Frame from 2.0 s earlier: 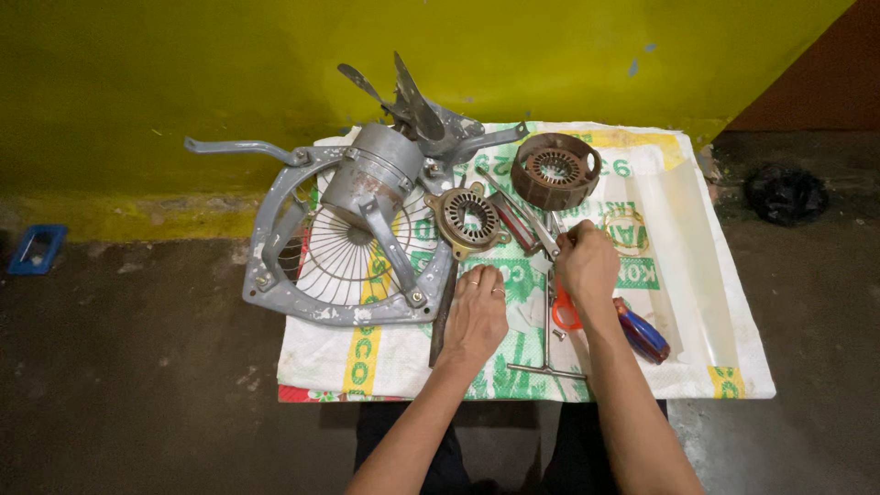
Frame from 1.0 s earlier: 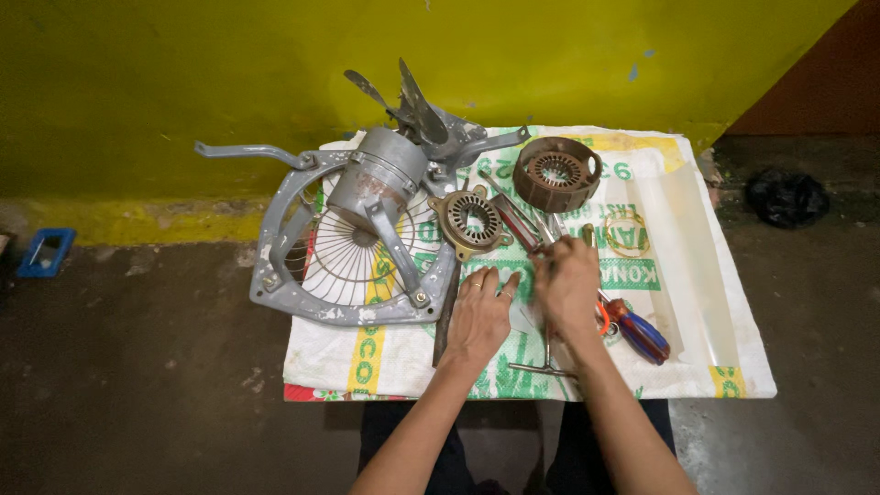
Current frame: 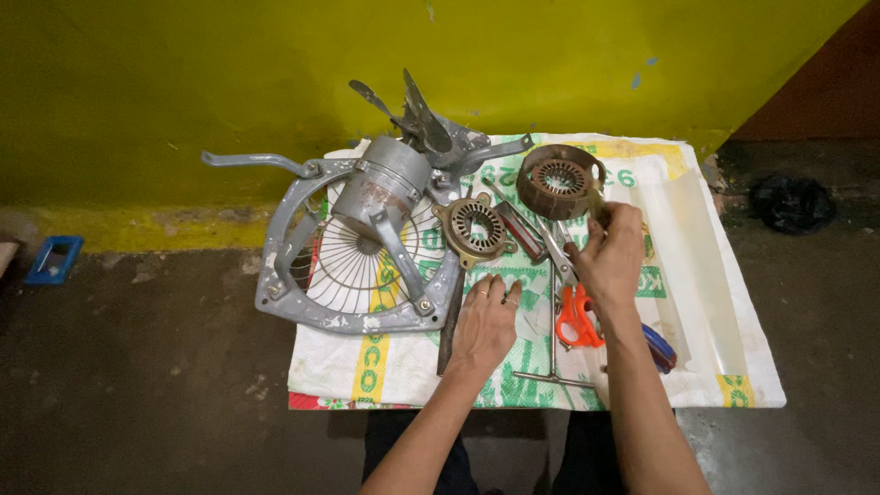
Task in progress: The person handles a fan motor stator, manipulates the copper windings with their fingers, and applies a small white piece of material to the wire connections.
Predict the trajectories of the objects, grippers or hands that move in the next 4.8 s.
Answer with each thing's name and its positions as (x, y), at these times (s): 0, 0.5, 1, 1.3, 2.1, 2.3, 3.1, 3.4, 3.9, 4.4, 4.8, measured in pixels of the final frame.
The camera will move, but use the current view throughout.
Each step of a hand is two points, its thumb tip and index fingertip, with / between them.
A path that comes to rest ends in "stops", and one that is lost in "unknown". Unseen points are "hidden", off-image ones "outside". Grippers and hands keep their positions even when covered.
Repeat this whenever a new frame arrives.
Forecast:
flat brass-coloured stick tool: (598, 212) (525, 258) (531, 244) (561, 253) (556, 243) (559, 243) (547, 238) (546, 237) (540, 233) stops
right hand: (588, 226)/(603, 216) (537, 275)/(542, 252) (549, 287)/(559, 289) (528, 269)/(533, 271) (523, 264)/(535, 262) (526, 265)/(537, 257) (517, 267)/(529, 263) (516, 267)/(530, 262) (516, 268)/(527, 261) (522, 267)/(525, 260) (520, 263)/(525, 254)

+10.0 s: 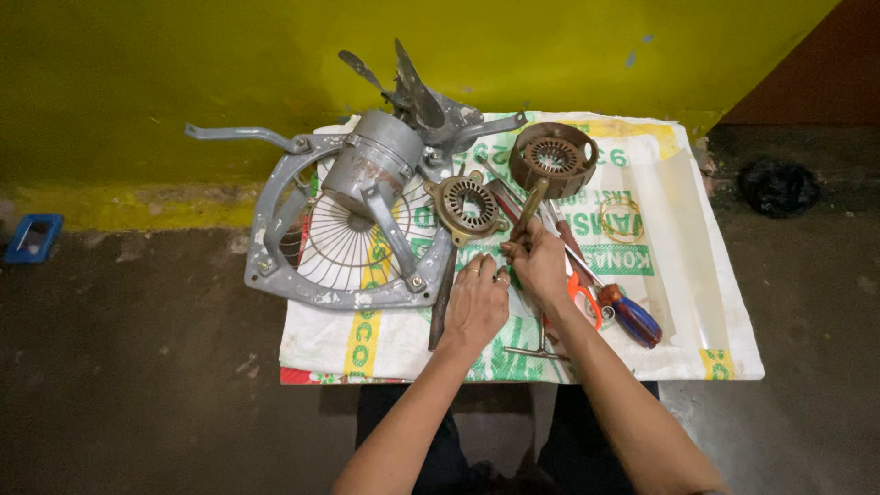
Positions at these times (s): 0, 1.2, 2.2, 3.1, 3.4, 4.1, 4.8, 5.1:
left hand: (501, 284)/(500, 276) (497, 275)/(492, 264) (505, 282)/(494, 259) (498, 285)/(494, 275) stops

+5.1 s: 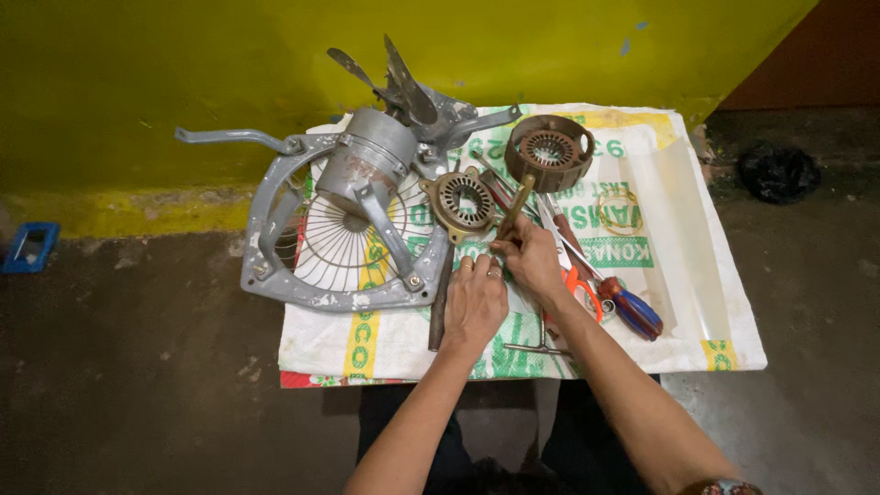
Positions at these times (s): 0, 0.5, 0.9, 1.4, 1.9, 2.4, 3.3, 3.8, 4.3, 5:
left hand: (496, 280)/(492, 277) (496, 280)/(492, 274) (494, 278)/(491, 279) (495, 278)/(493, 269) (494, 280)/(491, 275) (500, 266)/(491, 258) (501, 243)/(500, 234) (499, 239)/(499, 234) (497, 244)/(497, 239) (504, 243)/(506, 234)
right hand: (496, 242)/(501, 230) (500, 241)/(501, 226) (494, 242)/(501, 229) (497, 241)/(502, 228) (496, 238)/(499, 222) (526, 245)/(536, 227) (511, 249)/(510, 233) (506, 260)/(500, 233) (508, 261)/(511, 239) (513, 247)/(513, 242)

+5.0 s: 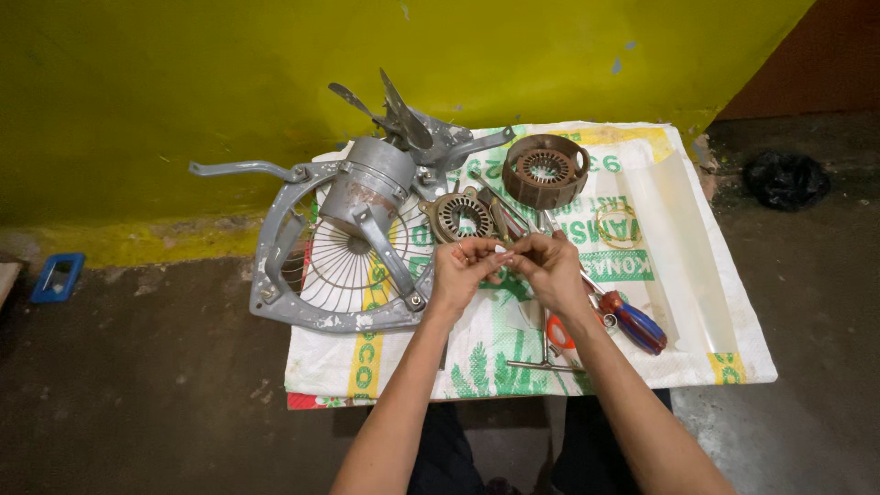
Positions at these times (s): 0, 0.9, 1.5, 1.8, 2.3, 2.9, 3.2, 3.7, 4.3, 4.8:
small slotted motor stator with mounting lugs: (463, 221) (471, 225) (480, 225) (480, 231) stops
left hand: (501, 255)/(503, 246) (464, 205)/(437, 198) (491, 234)/(454, 185) (485, 233)/(474, 206) (472, 216)/(476, 210) stops
right hand: (511, 258)/(511, 254) (514, 243)/(512, 241) (508, 257)/(507, 250) (508, 260)/(505, 253) (513, 261)/(507, 254) (512, 264)/(503, 253) (511, 262)/(502, 251) (503, 256)/(507, 249) (495, 262)/(503, 257) (493, 262)/(497, 257)

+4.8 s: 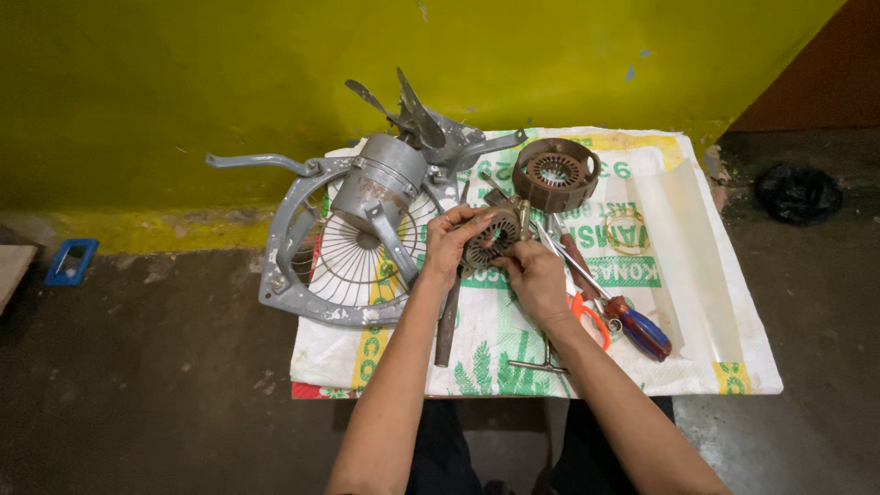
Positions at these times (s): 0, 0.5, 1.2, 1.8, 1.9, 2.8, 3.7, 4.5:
left hand: (486, 218)/(487, 213) (489, 221)/(490, 215) (493, 224)/(501, 223) (492, 222)/(500, 222) (492, 224)/(500, 224) (496, 223)/(502, 227) (479, 201)/(476, 209) (476, 193)/(492, 206)
right hand: (502, 262)/(506, 258) (508, 258)/(512, 252) (504, 259)/(516, 255) (509, 261)/(517, 256) (509, 258)/(518, 254) (505, 264)/(520, 254) (516, 254)/(518, 240) (515, 247)/(515, 236)

